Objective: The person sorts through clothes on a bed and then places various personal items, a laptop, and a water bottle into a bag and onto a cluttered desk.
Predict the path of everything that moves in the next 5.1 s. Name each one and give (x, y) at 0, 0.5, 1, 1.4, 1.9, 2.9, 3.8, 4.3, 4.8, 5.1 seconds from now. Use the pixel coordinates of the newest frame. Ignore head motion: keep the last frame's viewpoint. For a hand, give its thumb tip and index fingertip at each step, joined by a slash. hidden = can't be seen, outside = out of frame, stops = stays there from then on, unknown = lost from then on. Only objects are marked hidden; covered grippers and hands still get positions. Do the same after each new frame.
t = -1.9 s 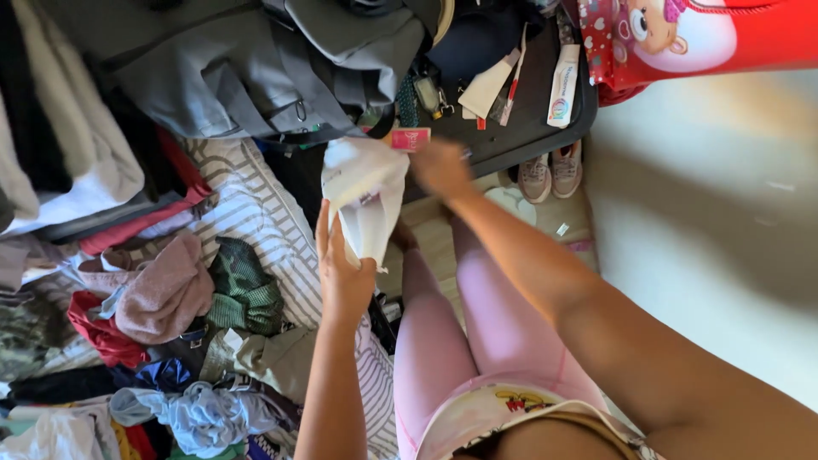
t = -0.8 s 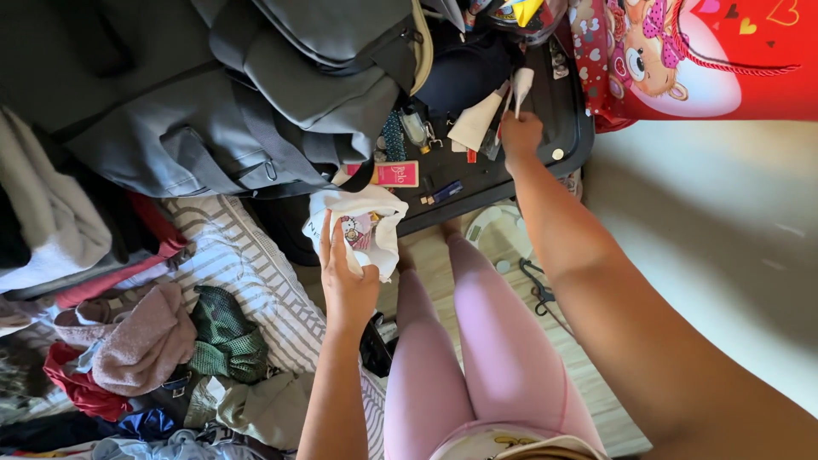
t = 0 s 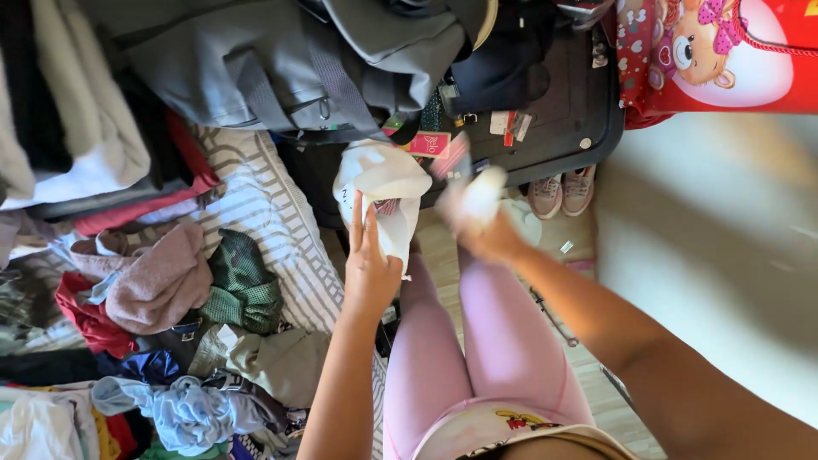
white drawstring pouch: (381, 198) (359, 211) (326, 203) (320, 235) (343, 260) (324, 237) (339, 228) (332, 232) (346, 233) (354, 240)
black cap: (498, 66) (498, 66) (488, 69) (509, 83) (134, 311) outside stops
teal patterned comb: (431, 112) (431, 112) hidden hidden hidden (418, 129) (336, 258) (341, 244) stops
flat pink box: (422, 143) (422, 143) (422, 143) (422, 143) (422, 143) (422, 143) (422, 143) (380, 167) (347, 253) (351, 255)
left hand: (383, 256)/(369, 201) (373, 278)/(325, 228) (330, 261)/(273, 219) (331, 279)/(271, 230) (367, 309)/(328, 280) (332, 295)/(281, 246) (343, 306)/(298, 260) (327, 305)/(278, 261) (340, 315)/(301, 259) (339, 311)/(303, 257)
right hand: (469, 219)/(459, 201) (349, 239)/(347, 227) (440, 56)/(464, 27) (499, 126)/(514, 121) (239, 337)/(225, 309) (416, 153)/(437, 118) (340, 248)/(336, 233) (402, 176)/(404, 155) (372, 260)/(357, 258) (435, 209)/(433, 199)

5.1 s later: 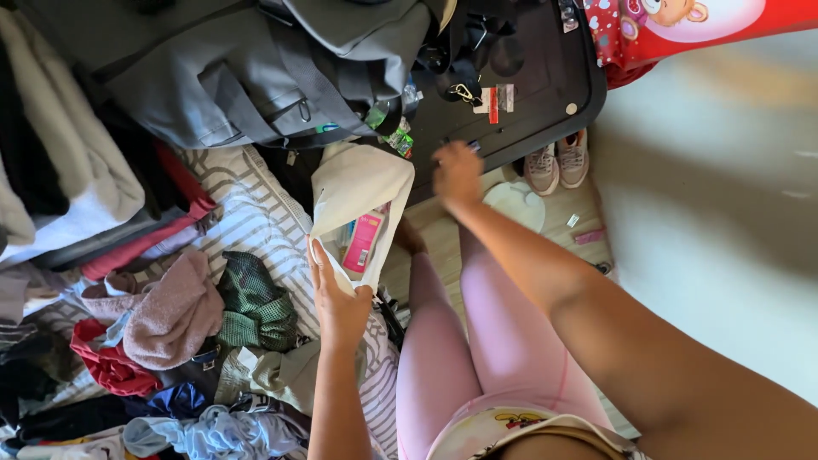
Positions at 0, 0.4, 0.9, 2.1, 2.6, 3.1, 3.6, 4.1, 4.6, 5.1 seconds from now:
white drawstring pouch: (360, 211) (365, 207) (361, 206) (372, 200) (370, 197) (373, 196) (342, 204) (332, 201) (340, 210) (345, 210)
small dark blue tube: (472, 148) (434, 176) (392, 207) hidden hidden (336, 251) stops
small silver sachet: (506, 97) (506, 97) (506, 97) (514, 103) (508, 150) (496, 139) (481, 126) stops
green blister pack: (400, 141) (400, 141) (400, 141) (400, 141) (400, 141) (400, 141) (400, 141) (382, 122) (439, 123) (441, 131)
left hand: (361, 286)/(312, 237) (373, 279)/(328, 227) (375, 275)/(328, 226) (378, 265)/(334, 214) (378, 267)/(332, 215) (373, 268)/(328, 219) (343, 286)/(284, 262) (335, 291)/(279, 267) (341, 291)/(285, 262) (344, 290)/(289, 259)
right hand: (437, 169)/(433, 159) (448, 169)/(456, 147) (391, 218)/(394, 194) (528, 101)/(511, 94) (508, 146)/(509, 139) (497, 104)/(509, 99) (507, 168)/(515, 146) (383, 127)/(392, 116) (445, 126)/(437, 133) (450, 140)/(447, 141)

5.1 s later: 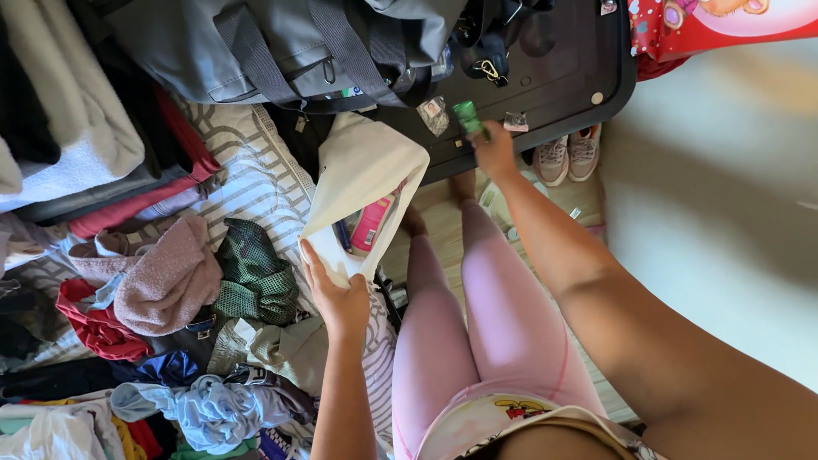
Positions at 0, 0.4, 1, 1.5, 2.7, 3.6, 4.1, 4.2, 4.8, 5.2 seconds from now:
white drawstring pouch: (363, 194) (369, 189) (385, 187) (392, 193) (443, 192) (380, 203) (371, 201) (377, 201) (436, 149) (423, 138)
green blister pack: (468, 120) (425, 135) (449, 168) hidden hidden hidden hidden hidden hidden hidden
silver blister pack: (433, 115) (435, 113) (449, 191) hidden hidden hidden hidden hidden hidden hidden
clear water bottle with blue cap: (455, 69) (455, 69) (455, 69) (455, 69) (417, 91) (510, 92) stops
black sunglasses: hidden hidden hidden hidden (469, 59) (469, 59) (503, 77) (497, 93) (519, 119) (302, 222)
left hand: (354, 277)/(300, 239) (366, 274)/(315, 228) (384, 265)/(341, 215) (402, 272)/(367, 211) (427, 293)/(403, 220) (365, 298)/(337, 227) (369, 292)/(334, 224) (373, 283)/(339, 218) (456, 223)/(441, 171) (438, 210)/(424, 183)
right hand: (475, 131)/(472, 131) (443, 136)/(437, 132) (451, 195)/(446, 184) (521, 151)/(538, 124) (418, 113)/(412, 67) (479, 83)/(469, 68) (508, 70)/(504, 65) (516, 91)/(508, 84) (539, 123)/(529, 113) (324, 232)/(306, 212)

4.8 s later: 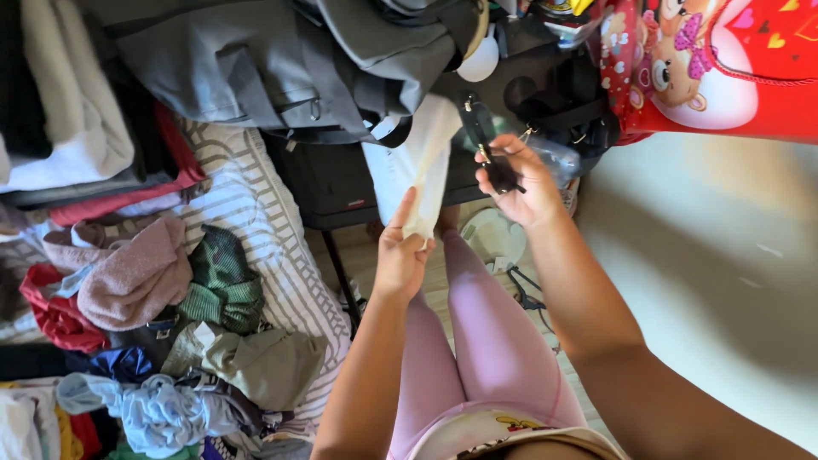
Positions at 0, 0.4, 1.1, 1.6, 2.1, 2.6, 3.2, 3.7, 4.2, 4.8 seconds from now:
white drawstring pouch: (412, 169) (409, 157) (406, 150) (403, 161) (410, 173) (419, 170) (437, 223) (386, 188) (383, 189) (391, 148)
black sunglasses: (488, 147) (272, 226) (218, 218) stops
left hand: (424, 241)/(415, 190) (410, 228)/(399, 203) (402, 243)/(395, 205) (391, 242)/(370, 195) (399, 246)/(362, 191) (428, 263)/(414, 201) (441, 165)/(440, 152) (427, 175)/(396, 134) (404, 190)/(402, 182) (407, 196)/(410, 179)
right hand: (506, 153)/(498, 144) (292, 233)/(277, 212) (331, 100)/(321, 83) (359, 126)/(362, 118) (417, 220)/(421, 222) (448, 256)/(459, 277) (739, 350)/(675, 377) (464, 119)/(480, 100) (318, 127)/(331, 116) (429, 171)/(443, 170)

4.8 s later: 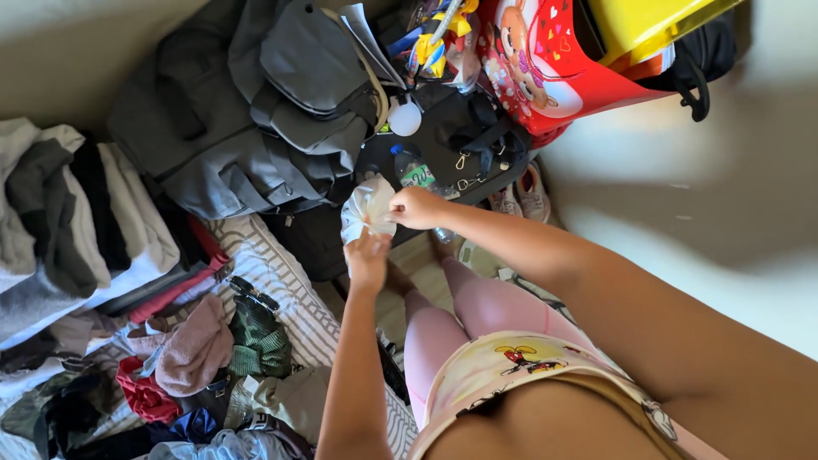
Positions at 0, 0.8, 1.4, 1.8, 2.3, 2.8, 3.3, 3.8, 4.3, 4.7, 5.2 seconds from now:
white drawstring pouch: (368, 211) (377, 220) (394, 190) (318, 359) stops
clear zip bag of toiletries: (463, 64) (463, 64) (456, 32) (449, 25) (478, 57) (412, 186) (236, 341) (217, 384) (227, 393) (221, 406) (249, 395)
purple packet: hidden hidden hidden hidden (478, 37) (375, 218) outside outside (183, 458) outside outside
pale green bottle: hidden hidden hidden hidden hidden hidden hidden hidden (206, 420) (205, 432) (203, 446)
left hand: (381, 239)/(380, 228) (383, 237)/(381, 232) (382, 211)/(371, 198) (398, 205)/(385, 189) (409, 202)/(401, 186) (358, 198)/(320, 180) (209, 398)/(204, 390) (220, 413)/(231, 415) (222, 431)/(230, 438) (233, 440)/(218, 435) (273, 448)/(257, 437)
right hand: (387, 218)/(398, 214) (390, 238)/(385, 227) (448, 95)/(470, 53) (447, 60)/(458, 18) (496, 93)/(504, 68) (462, 175)/(450, 168) (270, 273)/(252, 279) (250, 366)/(227, 374) (271, 351)/(239, 339) (249, 367)/(223, 383) (296, 404)/(281, 388)

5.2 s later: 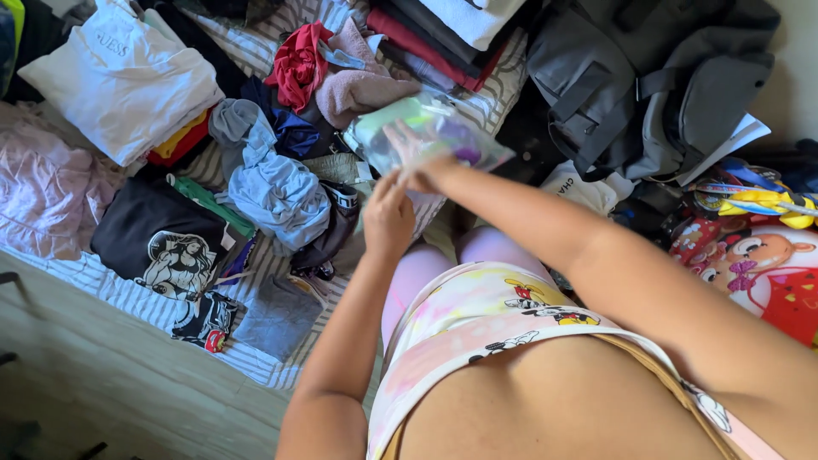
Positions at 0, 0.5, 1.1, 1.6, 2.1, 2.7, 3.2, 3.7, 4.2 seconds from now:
clear zip bag of toiletries: (424, 141) (416, 153) (413, 151) (423, 157) (426, 159) (430, 155) (425, 157) (424, 158) (415, 160)
pale green bottle: (383, 125) (383, 125) (393, 126) (417, 165) (429, 183) (418, 172) stops
small white-lidded jar: hidden (417, 136) (417, 136) (417, 136) (417, 136) (417, 136) (418, 156) (419, 176) (420, 194)
left hand: (400, 194)/(405, 173) (414, 228)/(419, 217) (417, 227)/(424, 213) (425, 228)/(430, 216) stops
right hand: (414, 189)/(412, 166) (415, 169)/(409, 149) (413, 151)/(397, 124) (443, 188)/(425, 169) (443, 196)/(442, 188) (448, 202)/(430, 188) (447, 143)/(449, 121) (458, 160)/(454, 143) (438, 181)/(433, 170)

